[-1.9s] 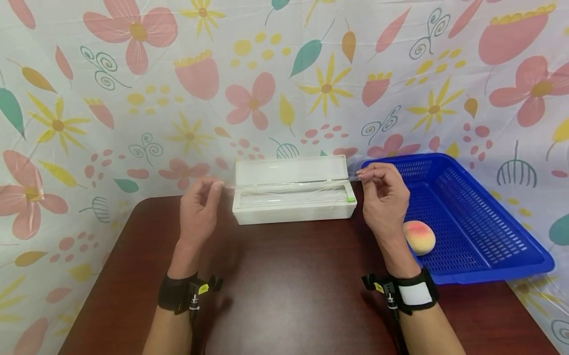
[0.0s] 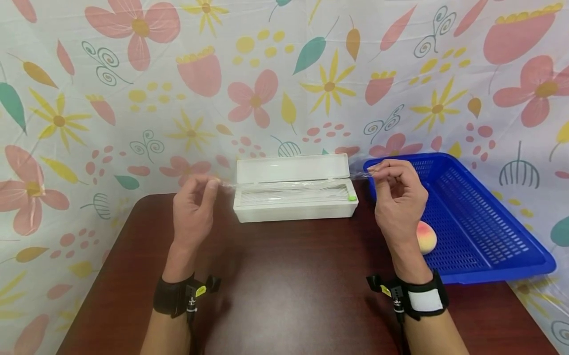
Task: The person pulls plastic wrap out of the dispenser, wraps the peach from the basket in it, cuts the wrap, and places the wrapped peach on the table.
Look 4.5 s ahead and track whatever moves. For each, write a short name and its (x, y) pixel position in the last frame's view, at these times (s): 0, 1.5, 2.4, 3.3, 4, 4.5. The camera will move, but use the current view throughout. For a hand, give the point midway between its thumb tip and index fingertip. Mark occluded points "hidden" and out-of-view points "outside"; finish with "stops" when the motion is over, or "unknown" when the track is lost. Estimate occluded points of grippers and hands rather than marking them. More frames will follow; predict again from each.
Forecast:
clear plastic wrap sheet: (294, 185) (295, 185) (296, 185) (289, 198) (285, 206) (281, 209)
right hand: (384, 172) (393, 174) (397, 173) (381, 183) (333, 227) (306, 234)

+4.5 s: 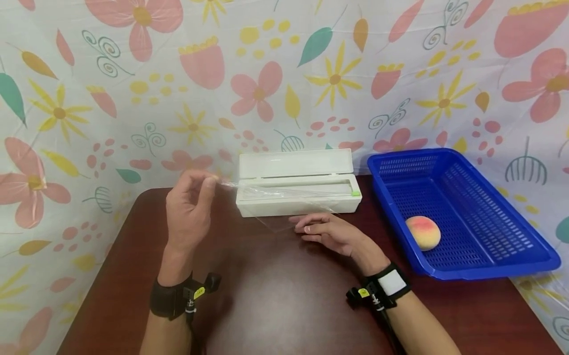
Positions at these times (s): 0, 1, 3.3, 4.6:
clear plastic wrap sheet: (286, 204) (285, 206) (295, 185) (294, 184)
right hand: (309, 229) (343, 222) (382, 181) unknown

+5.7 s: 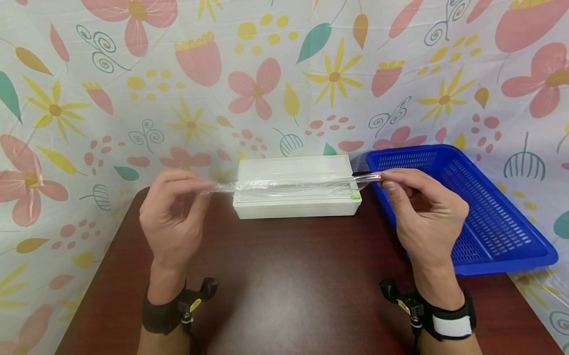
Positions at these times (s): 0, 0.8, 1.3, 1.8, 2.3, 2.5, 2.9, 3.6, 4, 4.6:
clear plastic wrap sheet: (295, 185) (295, 188) (296, 196) (300, 224) (302, 242) (306, 253) (306, 265) (293, 272) stops
right hand: (398, 179) (401, 181) (406, 189) unknown

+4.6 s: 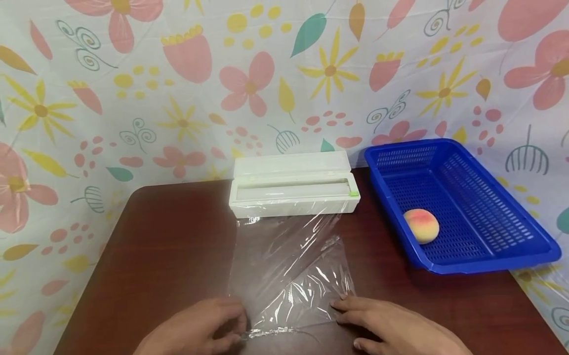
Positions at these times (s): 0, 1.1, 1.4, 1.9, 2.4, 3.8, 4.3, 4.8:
left hand: (248, 339) (248, 331) (246, 331) (245, 328) (246, 328) (237, 309) (237, 297) (237, 297)
right hand: (351, 331) (357, 347) (358, 347) (359, 345) (358, 344) (364, 323) (378, 301) (398, 279)

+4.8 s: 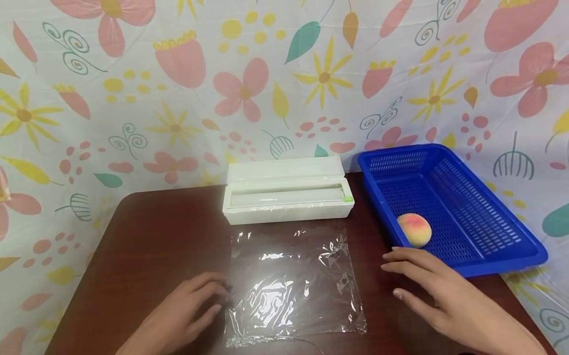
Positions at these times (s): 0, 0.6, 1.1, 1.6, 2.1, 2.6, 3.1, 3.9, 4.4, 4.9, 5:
left hand: (232, 305) (230, 302) (232, 300) stops
right hand: (395, 284) (414, 252) (424, 233) (421, 220) (419, 216) (415, 217) (410, 223) (407, 225) (407, 227) (413, 224) (413, 223)

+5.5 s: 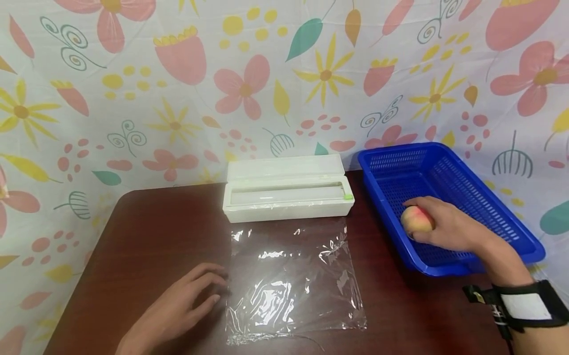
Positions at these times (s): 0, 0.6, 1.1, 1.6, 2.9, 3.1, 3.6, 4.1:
yellow-pink peach: (417, 222) (419, 223) (416, 226) (404, 228) (372, 241) (367, 244) (362, 247) (354, 253)
left hand: (231, 295) (234, 294) (239, 290) (245, 286) (264, 284) (267, 283) (272, 284) (277, 285)
right hand: (415, 221) (416, 223) (410, 227) (399, 226) (369, 242) (366, 245) (360, 250) (352, 256)

